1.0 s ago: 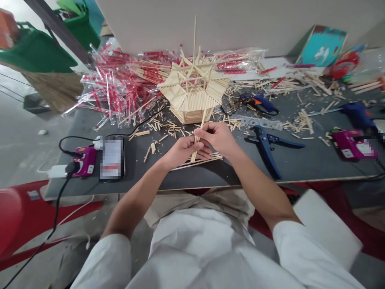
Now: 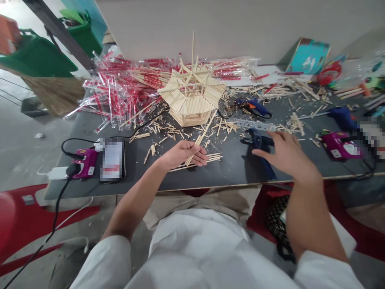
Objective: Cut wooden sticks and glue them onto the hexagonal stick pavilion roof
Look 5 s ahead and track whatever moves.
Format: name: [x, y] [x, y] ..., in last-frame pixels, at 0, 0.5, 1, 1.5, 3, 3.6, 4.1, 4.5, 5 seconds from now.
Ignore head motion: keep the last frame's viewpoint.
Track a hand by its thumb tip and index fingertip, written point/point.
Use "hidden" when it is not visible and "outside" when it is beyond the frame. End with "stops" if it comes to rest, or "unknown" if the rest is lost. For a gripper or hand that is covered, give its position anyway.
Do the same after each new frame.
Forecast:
blue-handled cutter: [261, 146] [267, 147] [233, 151] [229, 151] [242, 145] [259, 144] stops
short wooden stick: [193, 151] [195, 148] [199, 145] [199, 148] [187, 138] [190, 150] [189, 145] [190, 132] [193, 135]
thin wooden stick: [201, 139] [204, 137] [207, 135] [208, 139] [188, 139] hidden hidden hidden hidden
thin wooden stick: hidden hidden hidden hidden [199, 155] [199, 155] [204, 148] [198, 132] [202, 128]
left hand: [203, 148]/[205, 155] [207, 145]/[206, 152] [211, 143]/[209, 151] [212, 147]/[208, 156] [192, 140]/[191, 147] [194, 157]/[191, 158] [195, 149]/[191, 153] [197, 132]/[195, 139] [198, 137]/[200, 141]
right hand: [255, 148]/[268, 131] [269, 157]/[276, 146] [235, 162]/[231, 159] [225, 157]/[223, 156] [241, 153]/[250, 156] [256, 152]/[276, 140] [217, 136]/[213, 135] [196, 131]/[197, 132] [199, 131]/[199, 132]

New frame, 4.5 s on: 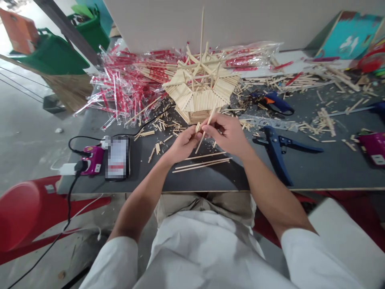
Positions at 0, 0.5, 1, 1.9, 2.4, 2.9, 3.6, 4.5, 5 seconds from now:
blue-handled cutter: [276, 144] [276, 144] [276, 144] [276, 144] [276, 144] [276, 144] [276, 144] [283, 150] [266, 160]
short wooden stick: [197, 131] [200, 134] [201, 149] [196, 136] [200, 133] [198, 134] [201, 135] [202, 152] [211, 148]
thin wooden stick: [205, 131] [210, 126] [232, 111] [216, 121] [207, 124] [202, 125] [208, 121] [212, 139] [220, 137]
left hand: [204, 132]/[201, 138] [205, 137]/[208, 141] [201, 151]/[203, 149] [199, 139]/[197, 144] [203, 138]/[205, 138] [201, 139]/[203, 142] [207, 136]/[208, 141] [216, 150]/[211, 155] [223, 147]/[219, 153]
right hand: [203, 131]/[204, 131] [206, 131]/[207, 132] [227, 114]/[226, 121] [212, 126]/[215, 131] [204, 133]/[203, 133] [199, 134]/[199, 134] [202, 129]/[207, 133] [275, 160]/[292, 139] [264, 160]/[267, 172]

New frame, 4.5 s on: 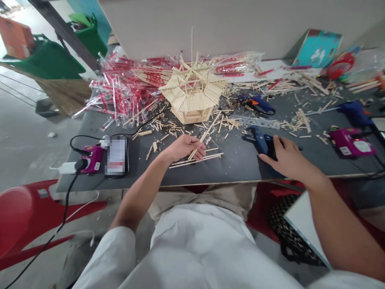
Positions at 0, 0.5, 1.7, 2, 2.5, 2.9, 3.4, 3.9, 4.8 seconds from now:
blue-handled cutter: [266, 144] [249, 151] [227, 143] [228, 142] [242, 141] [273, 144] [276, 145] [272, 144] [272, 144]
short wooden stick: [196, 148] [203, 143] [206, 140] [208, 138] [195, 136] [192, 146] [192, 147] [188, 141] [188, 131]
thin wooden stick: [205, 136] [212, 134] [209, 137] [211, 136] [198, 135] hidden hidden hidden hidden
thin wooden stick: [199, 150] [199, 150] [199, 150] [199, 150] [199, 150] [199, 150] [199, 150] [198, 151] [208, 123]
left hand: [208, 145]/[204, 150] [214, 142]/[210, 148] [209, 141]/[209, 148] [209, 141]/[210, 147] [196, 139]/[193, 147] [189, 147]/[192, 147] [188, 152]/[195, 149] [188, 143]/[192, 145] [191, 133]/[194, 137]
right hand: [261, 154]/[275, 135] [249, 152]/[252, 163] [226, 147]/[234, 158] [228, 146]/[234, 158] [242, 150]/[248, 158] [270, 153]/[290, 148] [271, 153]/[290, 143] [215, 149]/[211, 150] [232, 111]/[231, 110]

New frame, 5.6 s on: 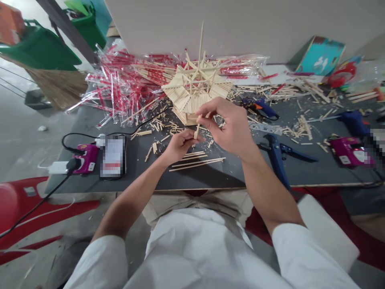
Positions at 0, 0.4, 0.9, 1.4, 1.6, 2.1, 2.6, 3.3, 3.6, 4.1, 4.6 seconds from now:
blue-handled cutter: [276, 150] [276, 150] [276, 150] [276, 150] [276, 150] [276, 150] [276, 150] [280, 153] [257, 156] [234, 147] [231, 148]
short wooden stick: [195, 136] [194, 138] [194, 139] [193, 138] [194, 138] [197, 148] [195, 148] [197, 148] [200, 148] [207, 146] [206, 145]
thin wooden stick: [198, 128] [198, 129] [198, 128] [197, 127] [199, 128] [207, 130] [205, 134] [207, 138] [213, 138] [218, 139] [217, 138]
left hand: [199, 141]/[201, 138] [195, 141]/[191, 147] [193, 143]/[198, 146] [194, 142]/[192, 148] [193, 143]/[193, 149] [206, 142]/[208, 150] [205, 144]/[203, 153] [206, 148]/[203, 156] [211, 147]/[206, 156] [214, 147]/[212, 154] [216, 146]/[211, 154]
right hand: [201, 119]/[197, 116] [195, 139]/[196, 139] [195, 139]/[198, 141] [193, 139]/[196, 141] [192, 139]/[197, 142] [202, 135]/[210, 139] [215, 142]/[215, 141] [284, 160]/[292, 159] [255, 164]/[261, 171] [231, 154]/[238, 161] [225, 154]/[232, 162]

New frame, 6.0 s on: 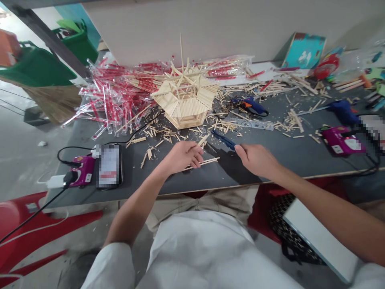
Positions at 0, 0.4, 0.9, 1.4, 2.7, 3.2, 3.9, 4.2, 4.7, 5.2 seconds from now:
blue-handled cutter: [232, 145] [258, 146] [270, 149] [265, 150] stops
short wooden stick: [198, 145] [182, 149] [185, 153] [186, 154] [183, 136] [187, 139] [183, 140] [184, 142] [183, 141] [187, 142]
thin wooden stick: [197, 163] [197, 163] [197, 163] [195, 164] [189, 133] [189, 127] [184, 130] [184, 132] [183, 131] [191, 124]
left hand: [202, 147]/[201, 155] [176, 153]/[182, 149] [177, 159]/[185, 155] [178, 159]/[186, 155] [187, 141]/[190, 139] [188, 141]/[189, 141] [191, 146]/[184, 145] [191, 148]/[184, 147] [189, 147]/[181, 148] [194, 140]/[196, 142]
right hand: [235, 146]/[240, 156] [257, 152]/[269, 151] [266, 157]/[283, 143] [218, 160]/[213, 159] [191, 125]/[193, 119] [186, 134]/[188, 133] [182, 141]/[185, 139] [182, 141]/[186, 141] [181, 143]/[184, 144] [187, 129]/[192, 132]

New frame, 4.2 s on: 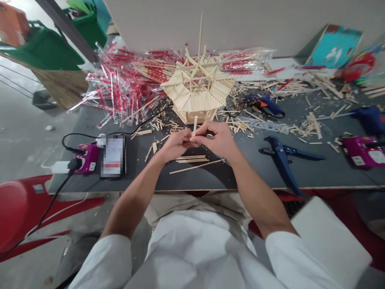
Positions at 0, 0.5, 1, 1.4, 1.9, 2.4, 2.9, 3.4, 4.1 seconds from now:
blue-handled cutter: [281, 153] [281, 153] [281, 153] [281, 153] [287, 159] [264, 158] [227, 152] [223, 152] [223, 151]
short wooden stick: [192, 138] [192, 137] [196, 139] [197, 144] [198, 154] [197, 153] [198, 153] [197, 152] [200, 152]
thin wooden stick: [195, 128] [195, 127] [205, 118] [205, 129] [213, 141] [212, 140] [209, 143] stops
left hand: [199, 145]/[192, 144] [196, 144]/[189, 145] [205, 138]/[205, 140] [205, 143]/[203, 148] [208, 156]/[204, 160] [209, 155]/[205, 160] [209, 156]/[205, 160] [206, 154]/[202, 159] [209, 156]/[203, 162]
right hand: [191, 138]/[195, 138] [190, 139]/[192, 141] [198, 125]/[202, 129] [259, 157]/[274, 135] [273, 169]/[300, 149] [260, 165]/[264, 174] [224, 159]/[235, 168] [218, 156]/[229, 163] [220, 154]/[229, 162]

